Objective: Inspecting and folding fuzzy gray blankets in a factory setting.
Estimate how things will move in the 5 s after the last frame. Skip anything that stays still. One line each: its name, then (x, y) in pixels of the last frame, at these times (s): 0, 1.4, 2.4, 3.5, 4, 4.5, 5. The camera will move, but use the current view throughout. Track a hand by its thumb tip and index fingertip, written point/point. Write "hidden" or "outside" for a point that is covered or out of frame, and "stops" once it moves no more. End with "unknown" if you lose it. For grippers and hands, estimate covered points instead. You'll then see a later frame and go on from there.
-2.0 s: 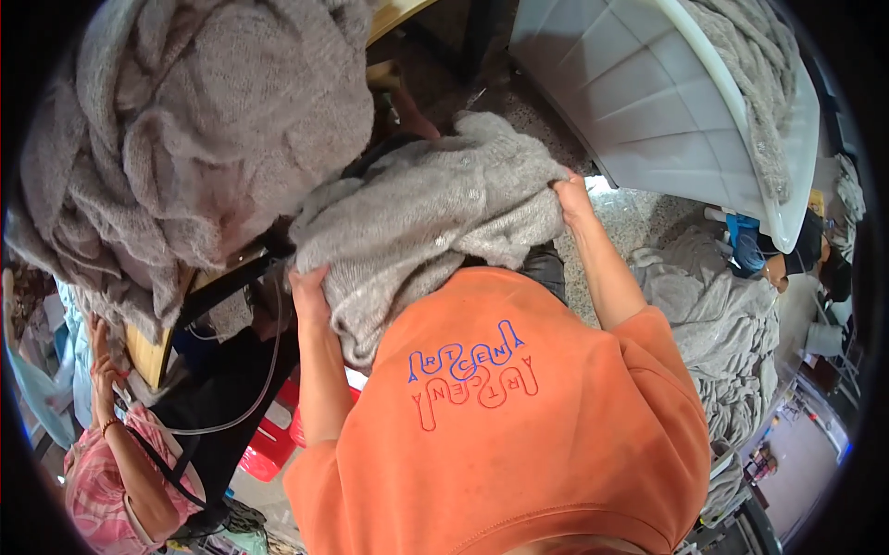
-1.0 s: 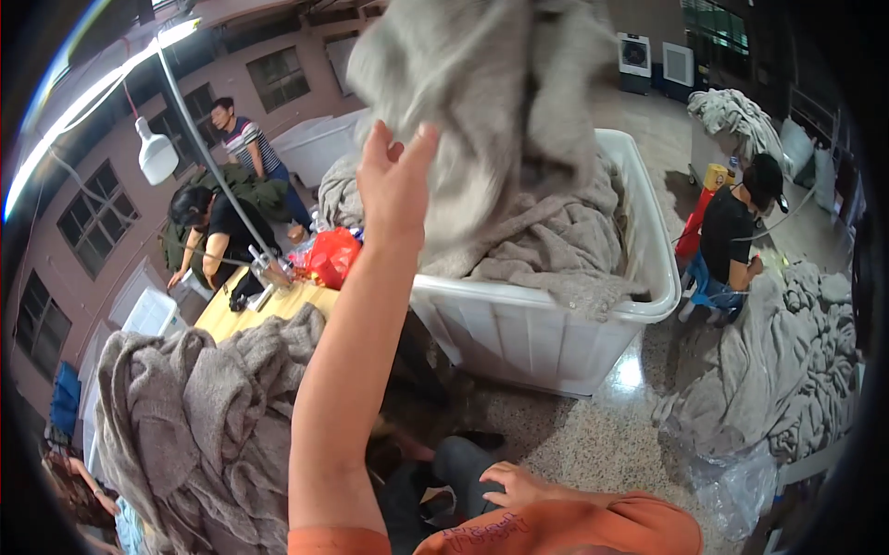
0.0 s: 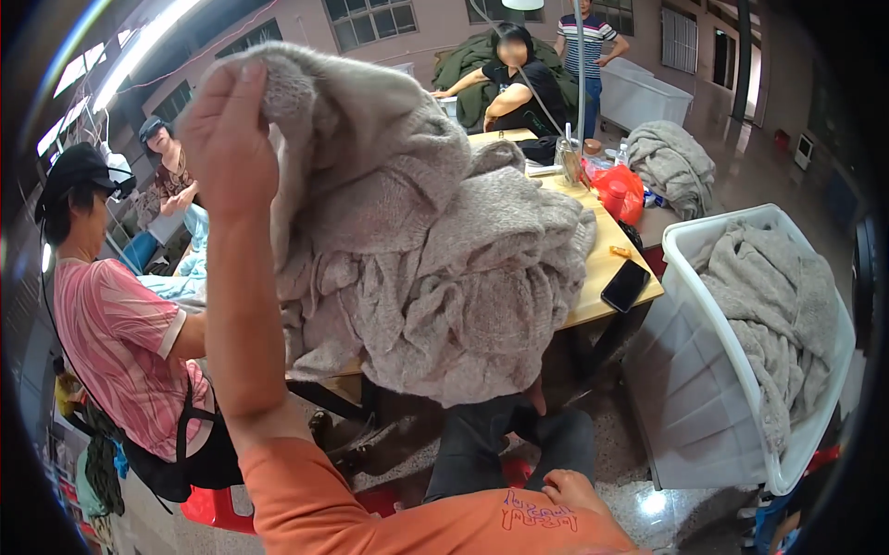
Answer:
fuzzy gray knit garment: (354, 146) (546, 461) (570, 461) (617, 467) (527, 458) (526, 463) (539, 454)
left hand: (251, 83)/(264, 77) (503, 439)/(496, 421) (506, 478)/(517, 470) (335, 422)/(326, 409) (384, 406)/(386, 390) (498, 471)/(493, 454) (511, 453)/(512, 447)
right hand: (544, 489)/(546, 482) (636, 445)/(637, 416) (608, 511)/(607, 507) (743, 468)/(749, 452) (644, 437)/(651, 423) (575, 447)/(584, 428) (560, 480)/(551, 473)

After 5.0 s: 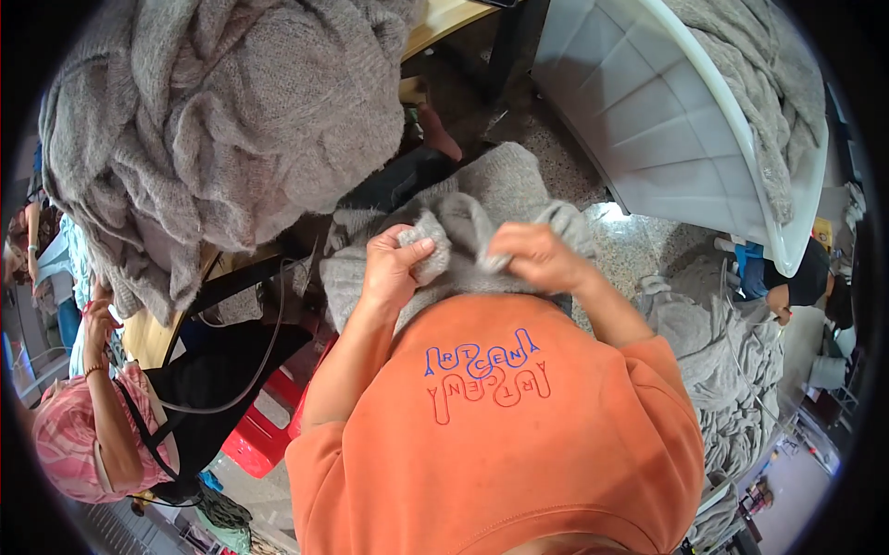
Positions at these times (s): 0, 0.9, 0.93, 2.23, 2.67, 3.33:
fuzzy gray knit garment: (465, 229) (499, 210) (500, 207) (490, 207) (511, 217) (455, 218)
left hand: (429, 240)/(427, 230) (437, 237)/(445, 237) (433, 236)/(442, 238) (418, 231)/(426, 223) (420, 247)/(426, 241) (424, 244)/(422, 240)
right hand: (509, 258)/(491, 252) (456, 258)/(447, 253) (454, 258)/(448, 255) (443, 227)/(443, 227) (439, 241)/(443, 239) (436, 246)/(442, 248)

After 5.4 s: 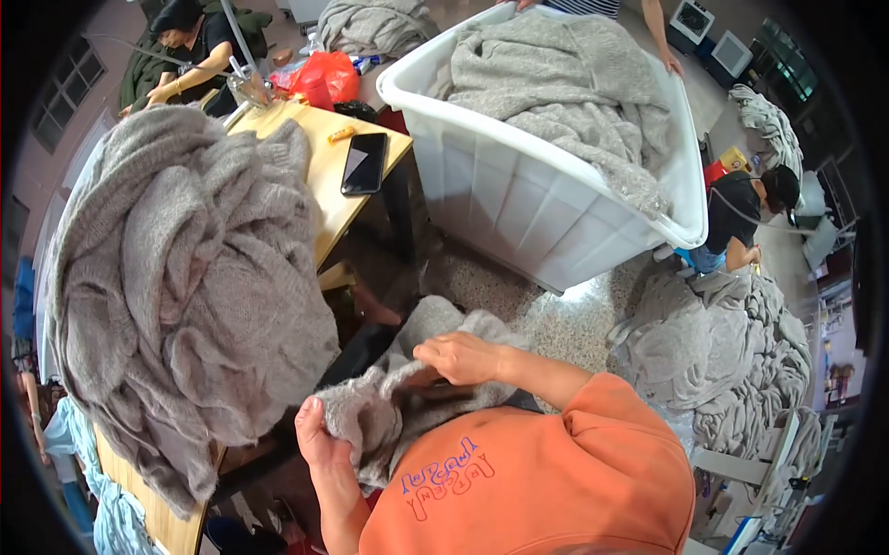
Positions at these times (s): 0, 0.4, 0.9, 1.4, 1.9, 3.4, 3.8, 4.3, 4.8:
fuzzy gray knit garment: (424, 382) (394, 359) (365, 398) (374, 390) (386, 384) (397, 374) (391, 375) (395, 377) (381, 372)
left hand: (318, 403)/(326, 396) (384, 370)/(385, 380) (394, 381)/(399, 394) (392, 403)/(392, 402) (384, 401)/(382, 406) (395, 402)/(397, 402) (379, 397)/(384, 396) (336, 396)/(341, 392) (385, 395)/(388, 395)
right hand: (434, 365)/(426, 357) (413, 395)/(402, 389) (416, 395)/(405, 394) (407, 396)/(395, 395) (401, 405)/(396, 399) (398, 403)/(401, 404) (399, 406)/(400, 402) (447, 356)/(422, 354) (409, 401)/(400, 397)

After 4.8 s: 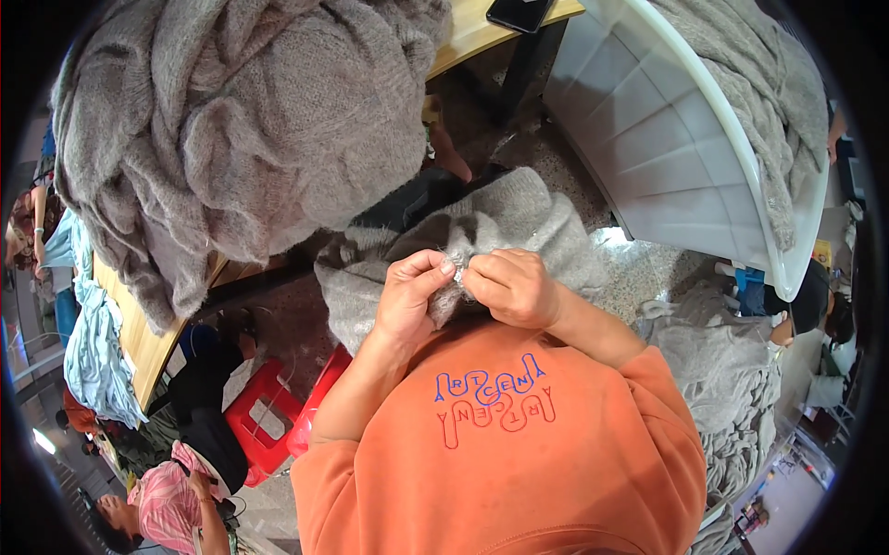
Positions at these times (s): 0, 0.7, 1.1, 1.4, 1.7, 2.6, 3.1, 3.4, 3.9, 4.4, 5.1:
fuzzy gray knit garment: (458, 239) (456, 244) stops
left hand: (449, 268)/(453, 269) (445, 285)/(442, 281) (443, 282)/(441, 282) (442, 279)/(444, 279) (422, 267)/(422, 266) (414, 284)/(414, 298) (388, 273)/(385, 287) (383, 277)/(380, 289) (435, 275)/(435, 283) (430, 291)/(431, 281) (427, 283)/(426, 285)
right hand: (476, 286)/(471, 279) (464, 278)/(455, 276) (472, 287)/(461, 277) (470, 286)/(466, 280) (495, 250)/(485, 232) (512, 247)/(495, 232) (506, 250)/(493, 237) (509, 251)/(497, 243) (460, 299)/(450, 293) (451, 291)/(442, 289) (455, 288)/(443, 280)

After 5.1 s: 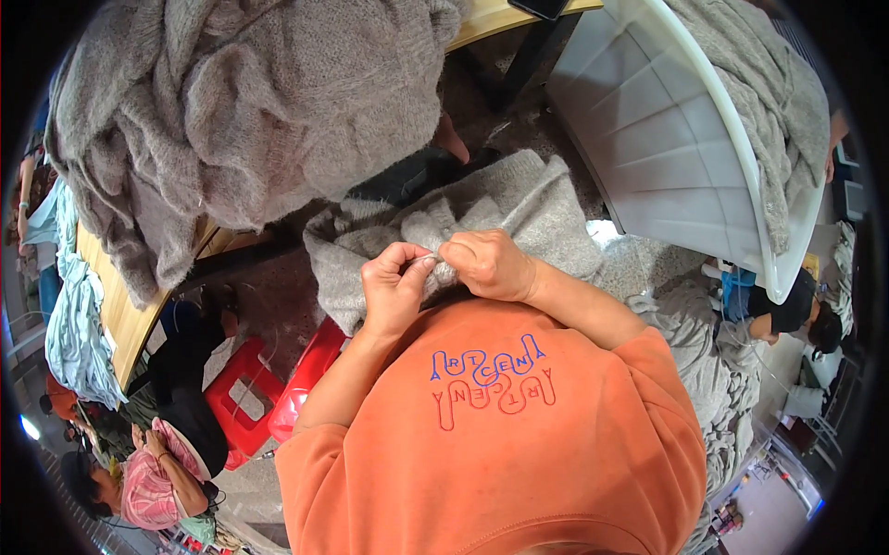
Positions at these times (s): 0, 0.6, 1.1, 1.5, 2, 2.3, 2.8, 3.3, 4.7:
left hand: (430, 257)/(429, 259) (429, 239)/(425, 244) (435, 245)/(432, 252) (425, 244)/(421, 249) (436, 252)/(431, 254) (437, 249)/(434, 252) (422, 255)/(417, 254) (392, 267)/(391, 281) (362, 269)/(366, 275)
right hand: (458, 264)/(447, 254) (454, 252)/(459, 250) (466, 259)/(453, 246) (444, 250)/(448, 247) (455, 260)/(455, 250) (483, 233)/(477, 216) (434, 275)/(434, 266) (534, 217)/(515, 206) (498, 263)/(480, 256)

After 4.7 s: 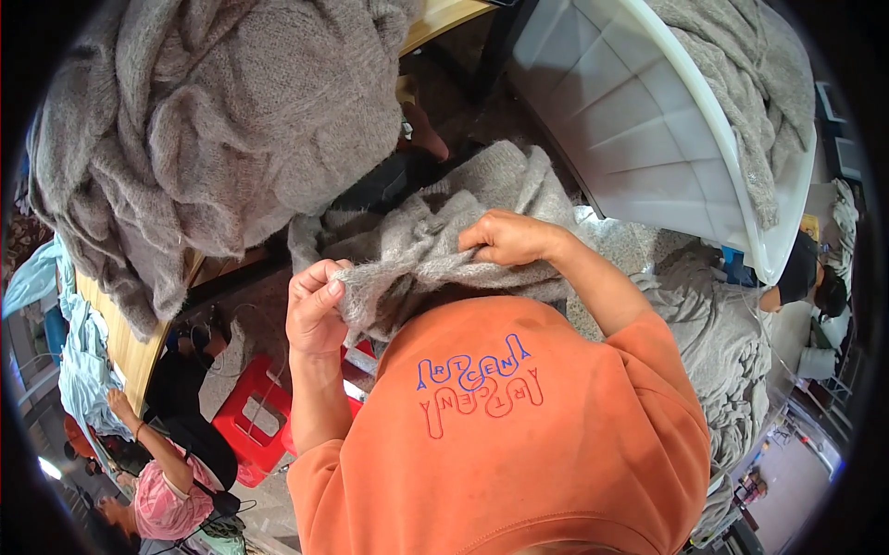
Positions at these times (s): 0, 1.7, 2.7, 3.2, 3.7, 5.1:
fuzzy gray knit garment: (438, 236) (444, 228) (443, 224) (434, 221) (435, 212) hidden
left hand: (336, 285)/(343, 290) (424, 258)/(427, 265) (408, 265)/(405, 265) (401, 256)/(402, 255) (403, 240)/(398, 246) (653, 60)/outside
right hand: (480, 260)/(461, 255) (452, 280)/(446, 276) (436, 268)/(434, 261) (429, 259)/(426, 253) (424, 248)/(426, 239) (607, 196)/(613, 179)

